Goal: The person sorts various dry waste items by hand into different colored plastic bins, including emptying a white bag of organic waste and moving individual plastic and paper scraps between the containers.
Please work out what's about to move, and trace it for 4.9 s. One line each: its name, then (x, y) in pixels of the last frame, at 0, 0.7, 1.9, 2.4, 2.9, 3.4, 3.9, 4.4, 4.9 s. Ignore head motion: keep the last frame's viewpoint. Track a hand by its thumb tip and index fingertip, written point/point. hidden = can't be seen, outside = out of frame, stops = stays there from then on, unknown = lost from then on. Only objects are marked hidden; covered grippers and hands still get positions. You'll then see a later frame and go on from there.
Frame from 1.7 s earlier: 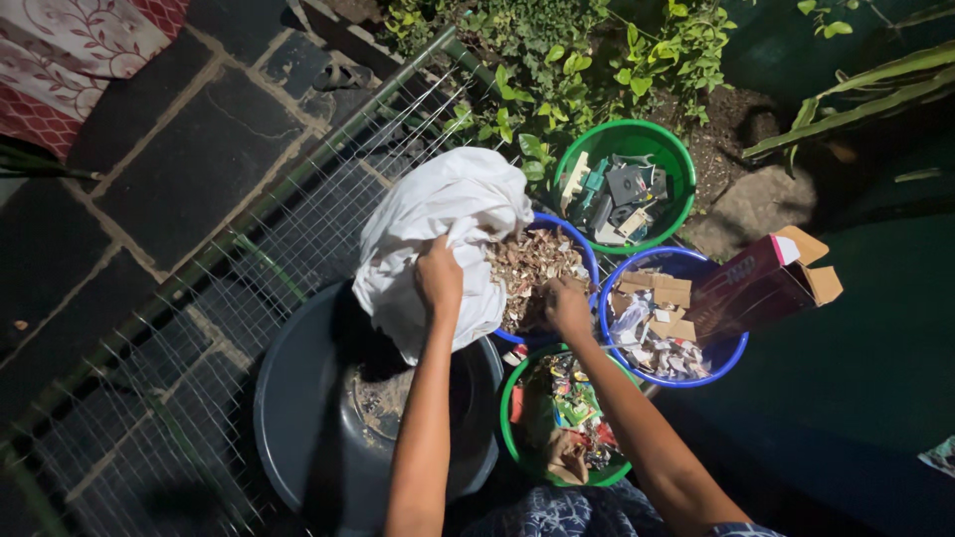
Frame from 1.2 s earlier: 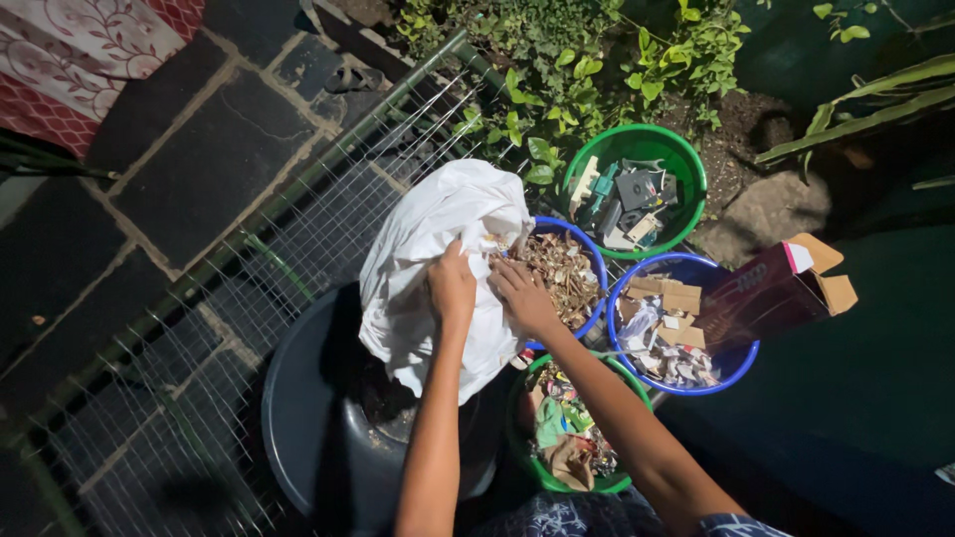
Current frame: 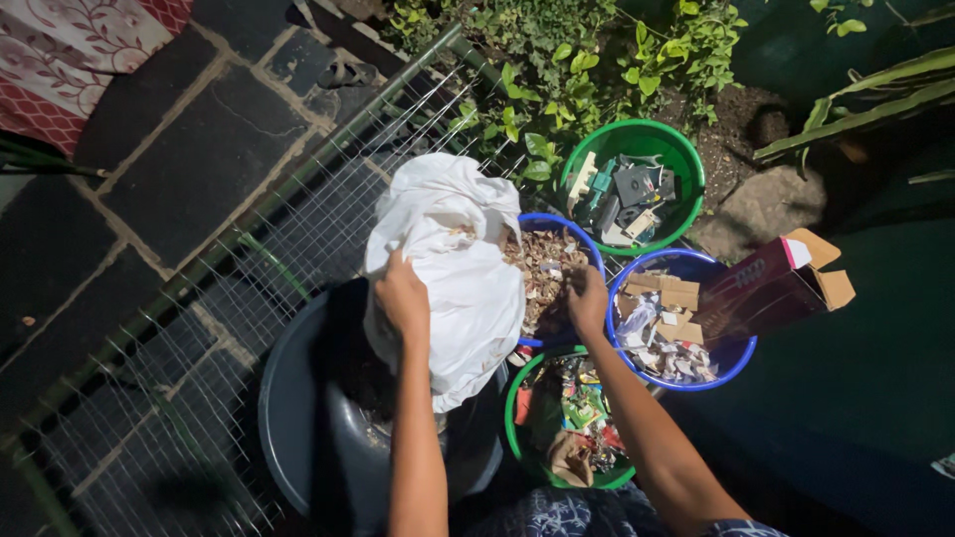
small blue plastic piece: hidden (558, 273) (614, 248) (655, 197) (668, 187) hidden hidden hidden hidden
left hand: (409, 259)/(405, 249) (420, 263)/(418, 258) (467, 248)/(463, 243) (458, 252)/(452, 247) (463, 258)/(457, 256) (464, 258)/(459, 253) (486, 279)/(490, 264) (518, 276)/(520, 253) (494, 248)/(503, 230)
right hand: (570, 286)/(575, 270) (563, 284)/(564, 268) (624, 244)/(612, 244) (670, 197)/(662, 184) (688, 192)/(682, 185) (588, 254)/(579, 245) (520, 250)/(516, 243) (538, 234)/(525, 232) (547, 272)/(541, 241)

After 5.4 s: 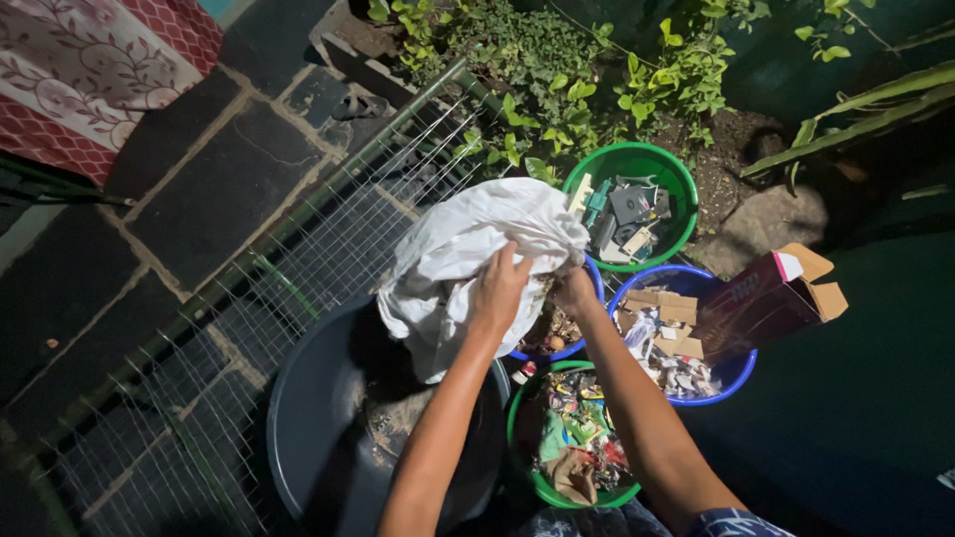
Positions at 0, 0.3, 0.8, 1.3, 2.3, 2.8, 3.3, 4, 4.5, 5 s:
white plastic bag: (475, 265) (480, 267) (498, 262) (496, 266) (467, 247) (422, 286) (309, 353) (222, 490) outside outside
left hand: (520, 275)/(529, 262) (519, 275)/(525, 262) (552, 288)/(556, 280) (548, 300)/(552, 259) (394, 235)/(399, 214) (331, 318)/(333, 295) (224, 445)/(206, 427) outside outside (335, 527)/(292, 536)
right hand: (558, 264)/(546, 251) (567, 265)/(559, 248) (550, 274)/(550, 251) (549, 263)/(535, 272) (546, 279)/(539, 271) (504, 302)/(499, 296) (456, 381)/(454, 368) (419, 470)/(421, 456) (398, 486)/(393, 466) (418, 485)/(419, 467)

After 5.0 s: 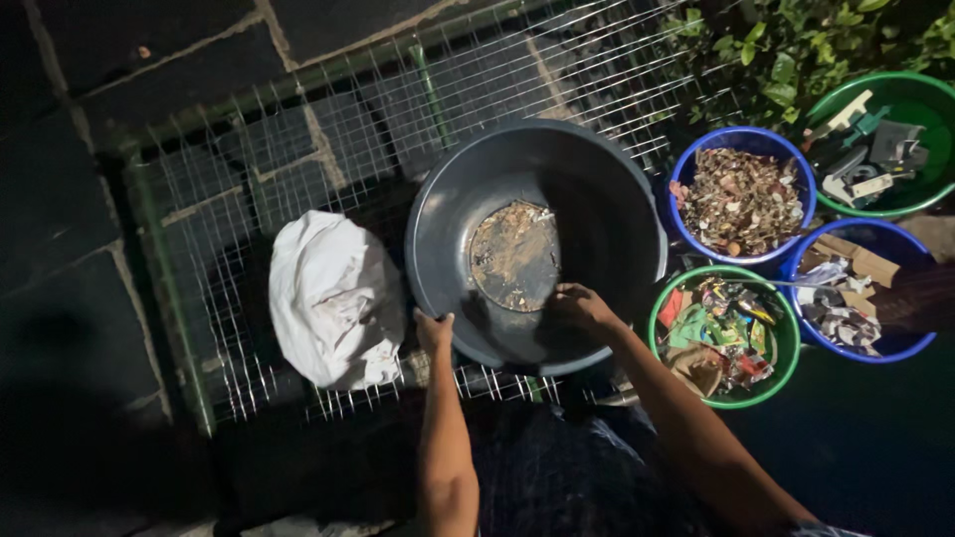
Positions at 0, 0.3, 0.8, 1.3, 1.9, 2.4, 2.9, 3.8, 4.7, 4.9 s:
large dark grey basin: (536, 248) (532, 237) (526, 242) (535, 235) (568, 150) (672, 102) (765, 75) (781, 60) (788, 67) (786, 76)
left hand: (454, 307)/(409, 300) (436, 267)/(408, 250) (453, 219)/(436, 188) (468, 213)/(450, 186) (557, 128)/(546, 93) (681, 63)/outside outside outside outside (870, 1)/outside
right hand: (559, 299)/(554, 288) (578, 300)/(575, 293) (580, 292)/(577, 285) (588, 290)/(583, 285) (626, 261)/(625, 250) (709, 236)/(736, 220) (744, 224)/(743, 212) (629, 164)/(641, 132) (662, 196)/(671, 176) (645, 204)/(648, 177)

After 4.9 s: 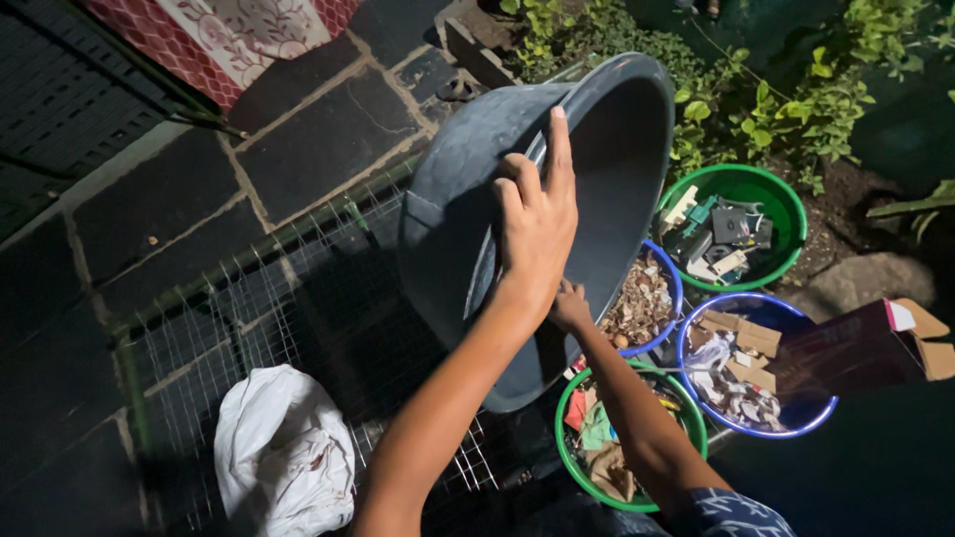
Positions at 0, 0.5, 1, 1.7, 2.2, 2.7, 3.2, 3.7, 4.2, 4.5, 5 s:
large dark grey basin: (537, 221) (543, 211) (542, 202) (547, 204) (588, 187) (669, 185) (648, 172) (447, 185) (421, 315) (442, 338) (442, 347)
small shiny wrapper scrap: hidden (581, 308) (660, 409) hidden hidden hidden hidden hidden hidden hidden hidden
left hand: (536, 175)/(537, 133) (559, 168)/(571, 121) (569, 163)/(591, 112) (573, 193)/(588, 116) (624, 199)/(656, 114) (828, 271)/(892, 234) (823, 253)/(888, 210) (413, 249)/(366, 178) (348, 402)/(309, 381) (374, 429)/(343, 417) (392, 420)/(353, 409)
right hand: (539, 309)/(538, 282) (582, 323)/(577, 315) (652, 406)/(657, 393) (553, 406)/(533, 350) (522, 374)/(525, 361) (513, 351)/(515, 340) (509, 352)/(510, 337) (508, 384)/(474, 350) (510, 383)/(495, 380) (531, 396)/(518, 389) (524, 406)/(520, 375)

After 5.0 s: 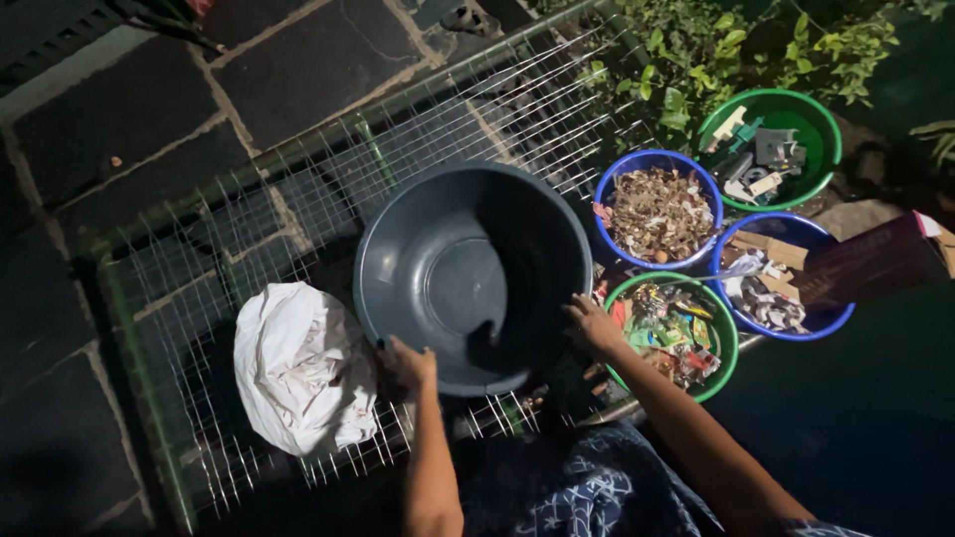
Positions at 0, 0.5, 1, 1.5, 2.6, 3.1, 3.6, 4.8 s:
left hand: (429, 345)/(388, 334) (598, 319)/(604, 302) (632, 348)/(633, 297) (629, 332)/(641, 287) (629, 336)/(654, 289) (626, 355)/(625, 310) (622, 353)/(628, 311) (612, 331)/(602, 312)
right hand: (564, 331)/(562, 301) (659, 335)/(664, 306) (718, 368)/(756, 344) (727, 310)/(757, 294) (646, 361)/(660, 312) (624, 356)/(636, 331) (623, 355)/(641, 322) (727, 361)/(744, 353)

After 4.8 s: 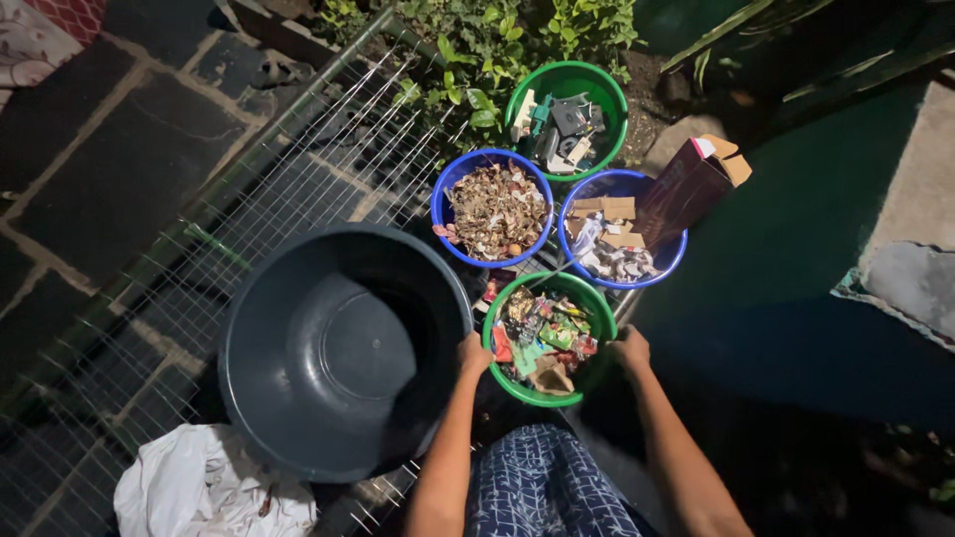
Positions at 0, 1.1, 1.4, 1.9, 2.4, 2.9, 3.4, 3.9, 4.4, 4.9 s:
green bucket of wrappers: (549, 339) (370, 354) (322, 372) (327, 349) (321, 333) stops
silver and blue foil wrapper: hidden (469, 425) (469, 425) (469, 425) (469, 425) (469, 425) (469, 425) (469, 425) (469, 425) (462, 394)
left hand: (497, 355)/(483, 339) (325, 417)/(323, 404) (323, 425)/(315, 415) (340, 393)/(323, 386) (334, 386)/(289, 404) (468, 389)/(451, 367) (513, 451)/(508, 427) (508, 483)/(508, 459) (496, 448)/(496, 437) (489, 411)/(481, 397)
right hand: (604, 342)/(616, 327) (440, 314)/(437, 283) (394, 356)/(384, 316) (415, 367)/(396, 334) (436, 355)/(427, 334) (531, 373)/(530, 350) (548, 402)/(543, 381) (562, 436)/(554, 417) (533, 433)/(524, 411) (524, 417)/(514, 394)

